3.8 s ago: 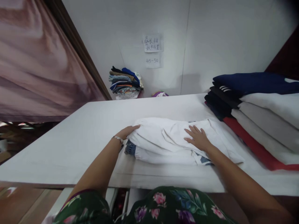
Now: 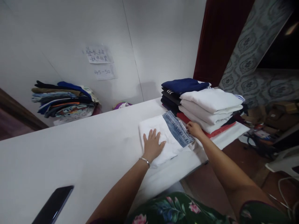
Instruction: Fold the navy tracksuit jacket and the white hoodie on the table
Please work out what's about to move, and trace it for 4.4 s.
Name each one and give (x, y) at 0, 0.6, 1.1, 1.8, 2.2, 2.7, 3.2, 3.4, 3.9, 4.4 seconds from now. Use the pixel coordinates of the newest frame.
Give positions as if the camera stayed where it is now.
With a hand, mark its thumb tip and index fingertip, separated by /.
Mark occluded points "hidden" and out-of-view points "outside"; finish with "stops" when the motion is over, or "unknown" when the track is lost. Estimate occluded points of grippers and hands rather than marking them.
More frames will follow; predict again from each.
right hand: (186, 126)/(186, 129) (191, 136)/(190, 137) (193, 143)/(191, 139) (195, 140)/(194, 136) (197, 140)/(194, 136) (196, 146)/(194, 142) (197, 140)/(191, 134) (175, 131)/(172, 122) (165, 123)/(168, 119) (169, 120)/(170, 118)

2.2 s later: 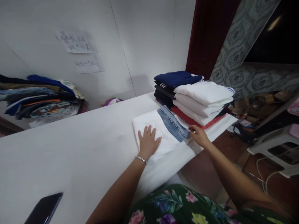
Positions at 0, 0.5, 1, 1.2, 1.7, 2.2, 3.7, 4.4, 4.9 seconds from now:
white hoodie with denim trim: (161, 132) (162, 134) (160, 132) (159, 132) (160, 135) (161, 135) (135, 146) (133, 147) (126, 131)
left hand: (160, 137)/(156, 129) (175, 149)/(172, 136) (173, 150)/(172, 137) (175, 150)/(173, 138) (177, 156)/(173, 139) (144, 131)/(140, 131) (130, 149)/(124, 139) (105, 162)/(108, 149) unknown
right hand: (191, 132)/(188, 129) (190, 138)/(189, 135) (191, 132)/(186, 127) (171, 126)/(167, 116) (160, 118)/(162, 113) (163, 115)/(164, 112) (139, 142)/(137, 133) (159, 137)/(147, 132) (146, 121)/(144, 118)

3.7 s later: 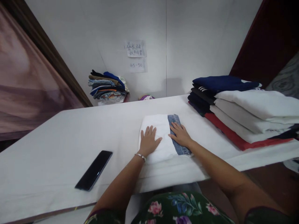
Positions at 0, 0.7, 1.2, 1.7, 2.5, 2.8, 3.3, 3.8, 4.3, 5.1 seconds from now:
white hoodie with denim trim: (165, 137) (163, 138) (162, 121) (163, 136) stops
left hand: (161, 138)/(157, 128) (141, 141)/(144, 132) unknown
right hand: (169, 135)/(168, 127) (188, 137)/(178, 128) (182, 117)/(179, 114) unknown

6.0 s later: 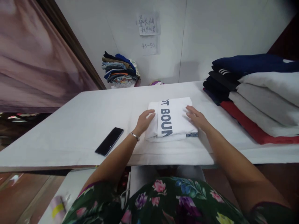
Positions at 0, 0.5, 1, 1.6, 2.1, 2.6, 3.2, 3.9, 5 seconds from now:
left hand: (154, 114)/(155, 111) (155, 134)/(155, 125) (146, 136)/(152, 125) (145, 137)/(152, 126) (146, 122)/(145, 118) (151, 101)/(150, 103) (153, 102)/(152, 106) (168, 106)/(165, 102) (152, 114)/(155, 109)
right hand: (186, 114)/(185, 109) (190, 134)/(190, 120) (194, 133)/(187, 125) (193, 134)/(187, 127) (191, 116)/(194, 107) (184, 97)/(188, 97) (185, 101)/(186, 103) (181, 100)/(184, 95) (195, 122)/(195, 118)

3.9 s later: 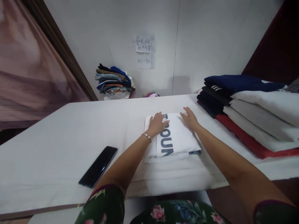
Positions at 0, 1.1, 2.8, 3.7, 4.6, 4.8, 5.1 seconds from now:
left hand: (167, 121)/(164, 116) (151, 130)/(154, 124) (148, 121)/(150, 127) (157, 160)/(165, 150) (157, 142)/(157, 145) (163, 150)/(168, 139) (161, 155)/(172, 147)
right hand: (180, 114)/(182, 109) (197, 137)/(195, 132) unknown

